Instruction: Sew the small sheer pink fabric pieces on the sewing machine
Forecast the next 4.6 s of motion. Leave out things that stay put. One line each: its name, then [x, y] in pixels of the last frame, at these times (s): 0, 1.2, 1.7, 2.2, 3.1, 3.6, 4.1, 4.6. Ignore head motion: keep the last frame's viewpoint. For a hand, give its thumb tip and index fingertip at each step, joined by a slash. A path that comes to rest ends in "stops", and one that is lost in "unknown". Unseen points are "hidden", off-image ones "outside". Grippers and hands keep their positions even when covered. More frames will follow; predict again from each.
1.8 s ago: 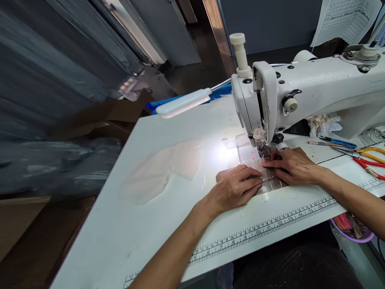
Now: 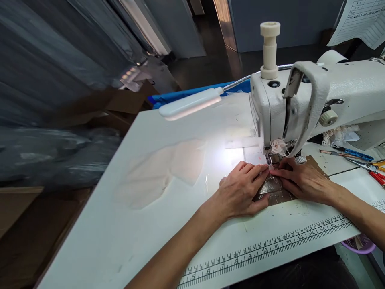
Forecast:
sheer pink fabric piece: [260, 163] [254, 152] [253, 141] [239, 118] [231, 121] [232, 119] hidden hidden
sheer pink fabric piece: hidden hidden hidden hidden hidden hidden [150, 178] [159, 171]
left hand: [268, 193]/[271, 173] [268, 186]/[266, 163] [256, 144]/[251, 148] [243, 114]/[242, 112] [227, 131]/[226, 132] [210, 136]/[205, 125] [136, 163]/[143, 163] [164, 168]/[179, 163]
right hand: [279, 178]/[269, 174] [283, 162]/[280, 164] [283, 167]/[276, 160] [284, 166]/[276, 161] [284, 166]/[277, 161] [285, 167]/[277, 163] [284, 169]/[276, 158] unknown

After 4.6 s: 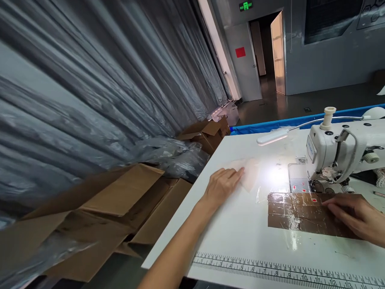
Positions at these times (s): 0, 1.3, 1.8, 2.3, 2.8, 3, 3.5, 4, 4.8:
sheer pink fabric piece: [236, 174] [325, 211] [299, 207] [301, 207] [303, 202] [303, 202] [301, 203] stops
left hand: [240, 173]/[245, 172] [307, 219]/[307, 207] [296, 208]/[291, 188] [297, 202]/[287, 183] [299, 197]/[285, 182] [300, 205]/[288, 185] [295, 200]/[285, 180] [291, 191]/[282, 177] [289, 194]/[282, 179]

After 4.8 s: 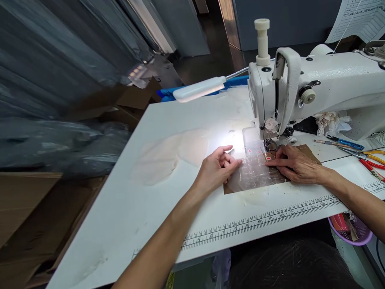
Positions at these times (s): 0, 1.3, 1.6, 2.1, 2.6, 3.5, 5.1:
sheer pink fabric piece: [251, 167] [251, 171] [252, 171] [258, 167] [261, 168] [259, 166] [258, 151]
left hand: [241, 160]/[235, 147] [253, 133]/[255, 137] [254, 151]/[259, 152] [260, 163]/[262, 157] [263, 159]/[263, 149] [265, 159]/[263, 149] [261, 169]/[266, 165]
right hand: [278, 166]/[263, 166] [278, 175]/[264, 175] [278, 175]/[264, 174] [278, 173]/[264, 171] [277, 166]/[264, 162] [276, 166]/[263, 163] [283, 154]/[276, 157]

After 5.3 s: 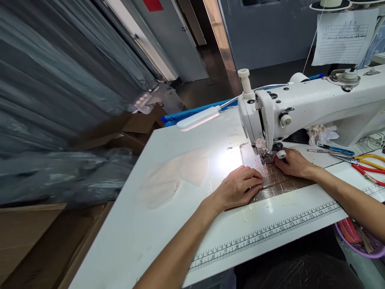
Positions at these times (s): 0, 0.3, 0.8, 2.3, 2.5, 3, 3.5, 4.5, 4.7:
sheer pink fabric piece: [254, 167] [254, 165] [254, 166] [252, 163] [252, 162] [250, 157] [249, 154] [246, 131] [244, 128]
left hand: [262, 184]/[264, 183] [259, 179]/[261, 182] [261, 181]/[263, 184] [261, 187]/[265, 175] [262, 187]/[263, 174] [262, 184]/[262, 168] [262, 183]/[260, 164] [245, 123]/[245, 136] [247, 125]/[245, 125]
right hand: [276, 160]/[272, 163] [277, 161]/[272, 164] [272, 169]/[261, 166] [271, 172]/[263, 169] [271, 174]/[263, 171] [270, 172]/[263, 168] unknown

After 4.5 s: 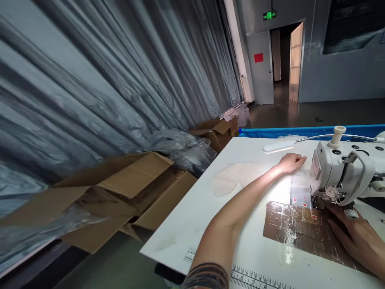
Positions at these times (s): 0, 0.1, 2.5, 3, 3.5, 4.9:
sheer pink fabric piece: hidden hidden hidden [227, 181] [270, 216] [319, 230]
left hand: [305, 156]/[300, 166] [307, 158]/[303, 156] [262, 151]/[261, 148] [227, 169]/[227, 170] [263, 213]/[267, 213] [301, 210]/[300, 209]

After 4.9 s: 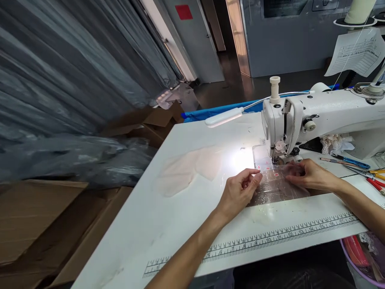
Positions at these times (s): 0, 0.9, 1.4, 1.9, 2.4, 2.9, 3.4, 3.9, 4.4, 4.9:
sheer pink fabric piece: [278, 184] [264, 180] [266, 180] [266, 181] [266, 180] [270, 182] stops
left hand: [260, 173]/[261, 174] [262, 180]/[255, 169] [264, 180]/[255, 169] [263, 180]/[254, 169] [263, 180]/[254, 169] [269, 178]/[269, 177] [272, 174]/[273, 168] stops
right hand: [284, 177]/[282, 175] [280, 180]/[271, 175] [282, 183]/[272, 180] [289, 188]/[275, 188] [287, 190]/[275, 190] [287, 190]/[276, 190] [284, 183]/[274, 181] stops

